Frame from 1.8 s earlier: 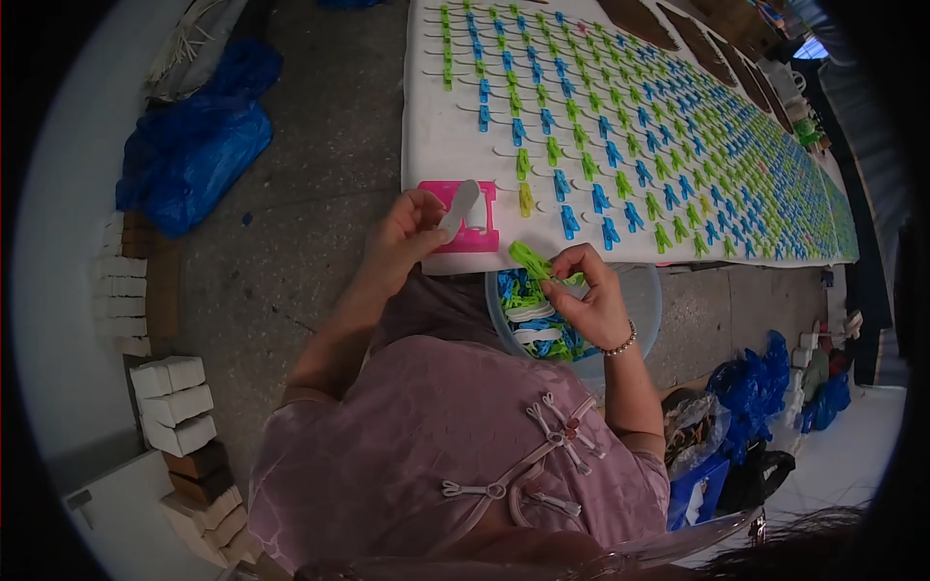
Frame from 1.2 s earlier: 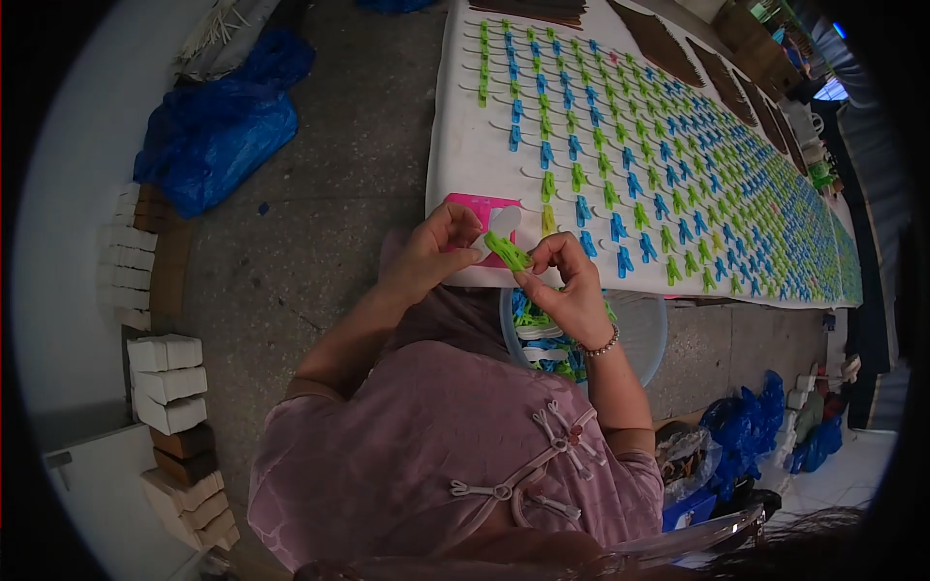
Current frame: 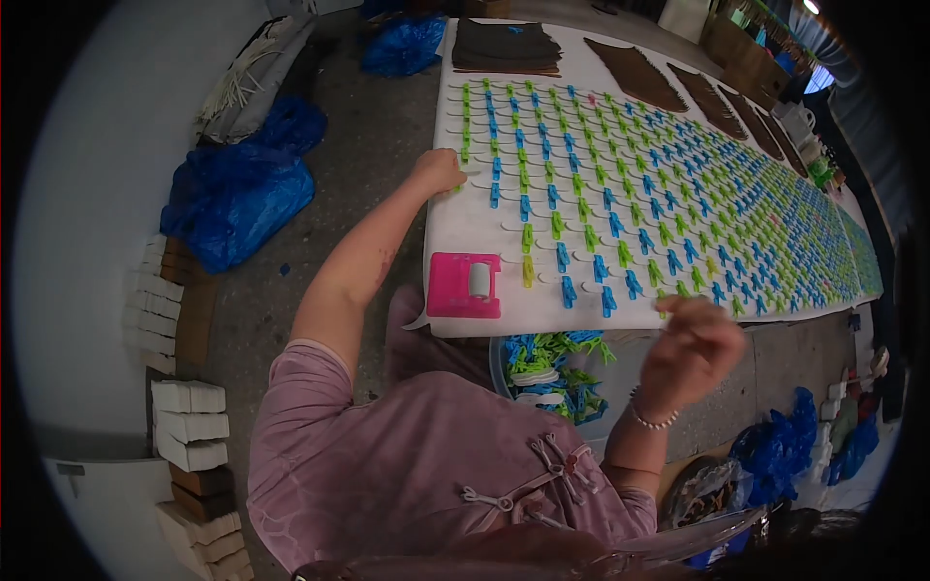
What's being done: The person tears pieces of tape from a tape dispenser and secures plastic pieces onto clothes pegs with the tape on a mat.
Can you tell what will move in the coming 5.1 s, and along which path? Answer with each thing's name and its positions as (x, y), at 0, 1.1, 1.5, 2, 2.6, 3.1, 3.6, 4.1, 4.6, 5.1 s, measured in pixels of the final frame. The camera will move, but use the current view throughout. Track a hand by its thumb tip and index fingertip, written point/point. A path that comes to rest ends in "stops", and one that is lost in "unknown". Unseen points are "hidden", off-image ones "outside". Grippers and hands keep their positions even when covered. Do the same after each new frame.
white plastic piece: hidden hidden hidden hidden hidden (553, 383) (457, 272) (461, 266) (467, 270) (489, 266)
left hand: (460, 179)/(452, 175) (462, 177)/(452, 169) (460, 180)/(469, 172) (553, 351)/(555, 348) (544, 368)/(547, 365) (557, 369)/(564, 362) (441, 255)/(445, 252) (444, 255)/(445, 248) (444, 268)/(443, 262) (465, 273)/(462, 268)
right hand: (693, 331)/(695, 326) (747, 540)/(753, 517) (739, 542)/(746, 519) (748, 517)/(752, 497) (713, 535)/(720, 512) (689, 562)/(697, 536) (553, 287)/(559, 273) (480, 275)/(478, 261) (486, 278)/(484, 268) (507, 270)/(500, 255)

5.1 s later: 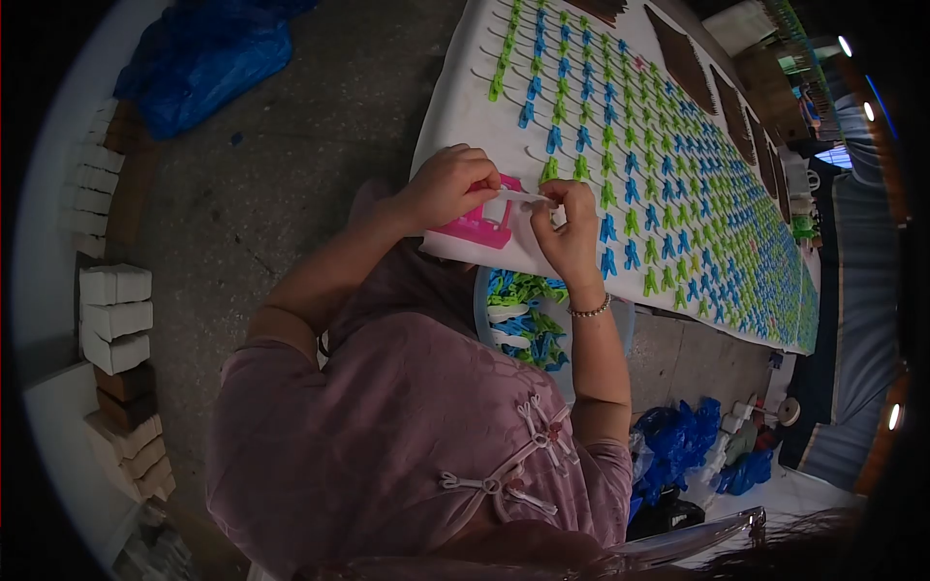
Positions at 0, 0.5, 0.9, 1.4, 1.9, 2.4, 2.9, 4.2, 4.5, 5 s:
white plastic piece: (523, 196) (531, 181) (503, 184) (504, 195) (555, 205) (513, 187) (483, 210) (489, 191) (472, 150) (505, 130)
green clothes peg: hidden hidden hidden hidden hidden hidden hidden (505, 212) (488, 169) (523, 138)
left hand: (493, 195)/(491, 188) (502, 197)/(498, 183) (497, 185)/(501, 164) (487, 193)/(492, 176) (530, 212)/(540, 195) (504, 201)/(509, 175) (477, 230)/(480, 197) (475, 216)/(476, 181) (458, 176)/(456, 146) (451, 142)/(434, 103)
right hand: (540, 207)/(541, 190) (513, 199)/(525, 171) (503, 201)/(510, 177) (526, 213)/(525, 190) (573, 223)/(582, 199) (531, 301)/(533, 297) (543, 318)/(548, 310) (527, 235)/(536, 221) (508, 196)/(519, 179) (525, 155)/(539, 157)

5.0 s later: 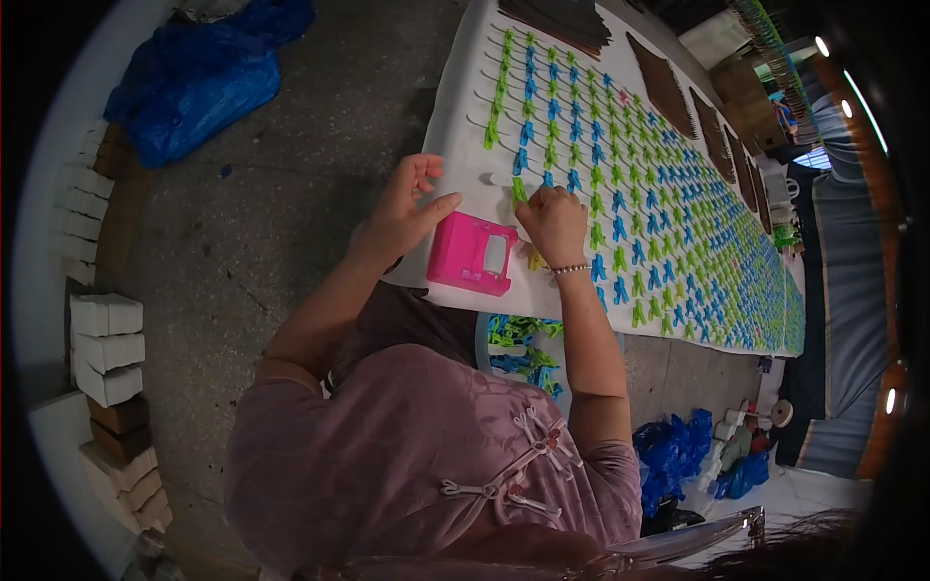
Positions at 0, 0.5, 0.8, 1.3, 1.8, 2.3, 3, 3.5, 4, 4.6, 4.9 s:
white plastic piece: hidden hidden hidden hidden hidden (524, 341) (504, 250) (503, 251) (522, 249) (509, 243) (501, 243)
left hand: (457, 203)/(439, 162) (441, 210)/(431, 182) (443, 215)/(434, 187) (441, 219)/(435, 197) (461, 247)/(459, 228) (498, 308)/(502, 280) (496, 236)/(503, 227) (477, 244)/(476, 237) (498, 253)/(494, 245) (498, 249)/(497, 234) (488, 246)/(495, 227)
right hand: (522, 207)/(535, 209) (519, 198)/(533, 203) (519, 197)/(537, 203) (543, 337)/(548, 337) (522, 354)/(521, 348) (532, 359)/(545, 345) (516, 256)/(517, 245) (520, 262)/(519, 253) (539, 254)/(542, 238) (506, 255)/(512, 225) (506, 257)/(510, 232)

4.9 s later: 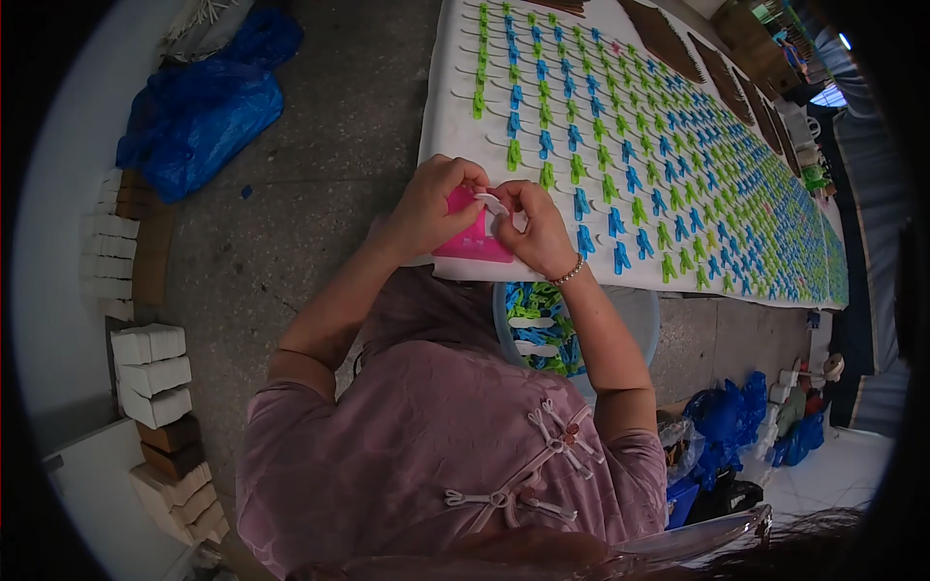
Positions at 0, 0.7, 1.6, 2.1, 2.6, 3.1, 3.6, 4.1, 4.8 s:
white plastic piece: (493, 203) (518, 212) (473, 194) (470, 214) (479, 227) (523, 259) (520, 264) (553, 242) (549, 237)
blue clothes peg: hidden hidden hidden hidden hidden (591, 303) (535, 286) (563, 264) (557, 253)
left hand: (477, 207)/(479, 186) (490, 217)/(494, 198) (462, 213)/(456, 181) (458, 234)/(452, 204) (464, 249)/(460, 216) (501, 276)/(502, 241) (497, 283)/(501, 246) (481, 249)/(477, 211) (468, 238)/(464, 210)
right hand: (504, 218)/(502, 192) (538, 219)/(535, 193) (565, 330)/(573, 329) (563, 329)/(568, 325) (573, 323)/(573, 321) (589, 324)/(599, 295) (540, 313)/(547, 281) (571, 287)/(565, 285) (560, 269)/(556, 274)

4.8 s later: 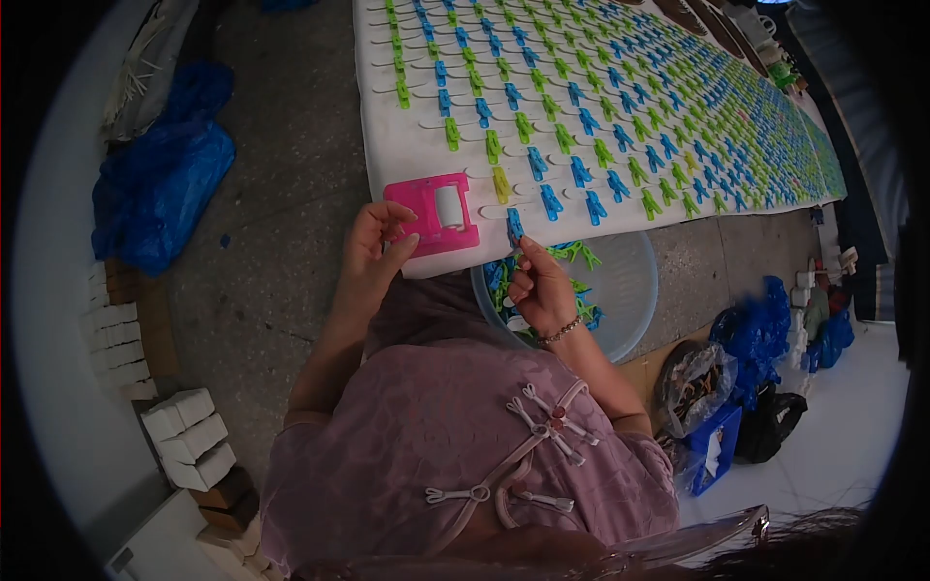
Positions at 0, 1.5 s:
right hand: (528, 239)/(526, 245) (549, 300)/(547, 297)

